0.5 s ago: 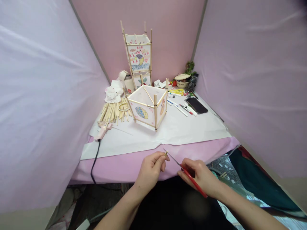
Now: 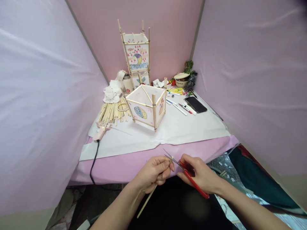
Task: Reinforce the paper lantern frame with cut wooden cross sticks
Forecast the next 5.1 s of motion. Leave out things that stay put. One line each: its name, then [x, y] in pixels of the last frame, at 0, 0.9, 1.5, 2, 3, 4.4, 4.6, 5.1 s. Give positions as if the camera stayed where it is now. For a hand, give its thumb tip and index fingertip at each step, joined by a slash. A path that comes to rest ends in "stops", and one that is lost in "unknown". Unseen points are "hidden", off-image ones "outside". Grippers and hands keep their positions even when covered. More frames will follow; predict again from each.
red-handled scissors: [186, 172] [185, 169] [186, 169] [190, 168] [186, 164] stops
wooden stick: [154, 188] [168, 159] [169, 158] [151, 187] [152, 181] [155, 181] [154, 180] [165, 152]
left hand: [172, 160]/[173, 170] [170, 158]/[173, 165] [170, 159]/[172, 166] [167, 155]/[166, 163] [167, 150]/[168, 159] [170, 151]/[170, 160] [170, 152]/[170, 161] [169, 151]/[170, 157]
right hand: [181, 174]/[186, 171] [179, 169]/[186, 167] [179, 170]/[186, 167] [184, 171]/[193, 170] [179, 165]/[187, 166] [179, 166]/[188, 164] [178, 165]/[186, 164] [179, 163]/[188, 164]

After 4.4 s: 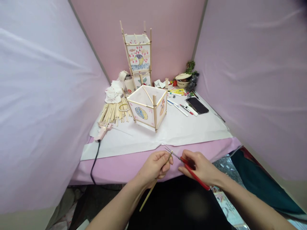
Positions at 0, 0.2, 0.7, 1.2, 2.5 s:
wooden stick: [155, 183] [153, 182] [165, 153] [157, 177] [170, 155]

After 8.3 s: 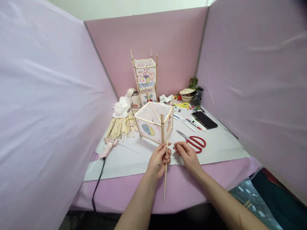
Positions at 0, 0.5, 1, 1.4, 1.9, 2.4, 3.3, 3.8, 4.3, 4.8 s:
wooden stick: [166, 171] [166, 172] [165, 173] [162, 173] [165, 173] [167, 169] [160, 159] [158, 156] [159, 149] [171, 156]
left hand: [169, 146]/[170, 144] [166, 149]/[167, 143] [164, 151]/[165, 143] [162, 148]/[163, 141] [161, 146]/[162, 144] [160, 144]/[160, 143] [147, 142]/[147, 140] [145, 142]/[143, 140] [144, 142]/[141, 143] [154, 155]/[152, 148]
right hand: [178, 145]/[175, 145] [174, 152]/[173, 157] [174, 153]/[173, 158] [174, 154]/[171, 158] [173, 155]/[172, 159] [172, 157]/[173, 162] [174, 156]/[173, 162] [172, 162]/[173, 164] [179, 158]/[176, 157] [193, 155]/[191, 156]

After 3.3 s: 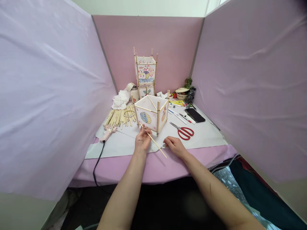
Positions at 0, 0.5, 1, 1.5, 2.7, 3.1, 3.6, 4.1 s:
red-handled scissors: [182, 131] [182, 131] [182, 131] [182, 131] [182, 133] [184, 149] [177, 159] [178, 159]
wooden stick: [154, 141] [153, 139] [154, 133] [163, 137] [144, 149] [146, 150] [146, 154] [147, 155]
left hand: [144, 127]/[144, 125] [142, 127]/[141, 125] [141, 127]/[139, 127] [150, 133]/[148, 127] [164, 142]/[166, 143] [167, 143]/[169, 138] [165, 145]/[169, 144] [166, 147]/[170, 146]
right hand: [166, 139]/[164, 144] [164, 143]/[164, 146] [170, 140]/[168, 140] [181, 136]/[180, 137] [185, 135]/[187, 136] [180, 153]/[181, 149] [171, 165]/[176, 157] [173, 164]/[178, 160]

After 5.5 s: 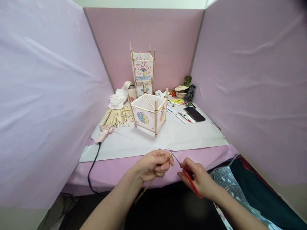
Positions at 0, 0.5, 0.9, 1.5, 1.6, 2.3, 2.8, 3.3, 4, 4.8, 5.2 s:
red-handled scissors: [185, 172] [183, 171] [189, 175] [182, 166] [181, 167] [188, 172] [183, 168] [185, 168] [183, 164] [179, 168] [179, 169]
wooden stick: [151, 181] [145, 171] [155, 191] [144, 171] [144, 171] [152, 188] [145, 170] [150, 184] [151, 178] [148, 183] [161, 161]
left hand: [172, 157]/[171, 165] [167, 155]/[171, 159] [175, 164]/[173, 171] [168, 155]/[169, 155] [168, 156]/[170, 156] [172, 161]/[170, 168] [166, 154]/[169, 158] [171, 156]/[169, 165] [166, 148]/[168, 152] [163, 152]/[165, 157] [164, 156]/[168, 162]
right hand: [179, 173]/[188, 173] [176, 172]/[183, 173] [183, 176]/[190, 175] [175, 166]/[181, 167] [175, 168]/[180, 167] [181, 173]/[187, 172] [177, 168]/[184, 167] [179, 170]/[186, 168] [176, 167]/[181, 165] [172, 175]/[173, 169] [173, 177]/[178, 172]

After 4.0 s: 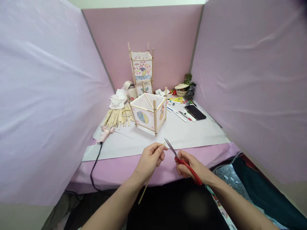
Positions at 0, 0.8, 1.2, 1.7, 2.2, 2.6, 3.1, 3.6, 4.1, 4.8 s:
red-handled scissors: [182, 162] [178, 166] [178, 167] [180, 173] [184, 176] [181, 173] [181, 174] [180, 170] [180, 167] [183, 165]
wooden stick: [150, 176] [147, 181] [160, 159] [162, 162] [151, 190] [146, 175] [163, 162] [161, 158] [165, 157] [164, 151]
left hand: [165, 146]/[167, 150] [161, 151]/[165, 156] [163, 155]/[167, 160] [164, 161]/[169, 168] [166, 163]/[167, 174] [164, 161]/[168, 162] [165, 161]/[168, 170] [163, 156]/[166, 158] [166, 159]/[170, 160] [166, 149]/[169, 153]
right hand: [175, 165]/[180, 164] [171, 173]/[172, 167] [172, 175]/[178, 170] [173, 174]/[181, 175] [175, 182]/[188, 181] [172, 175]/[184, 177] [173, 177]/[183, 177] [172, 174]/[183, 175] [172, 168]/[180, 171] [174, 168]/[184, 170]

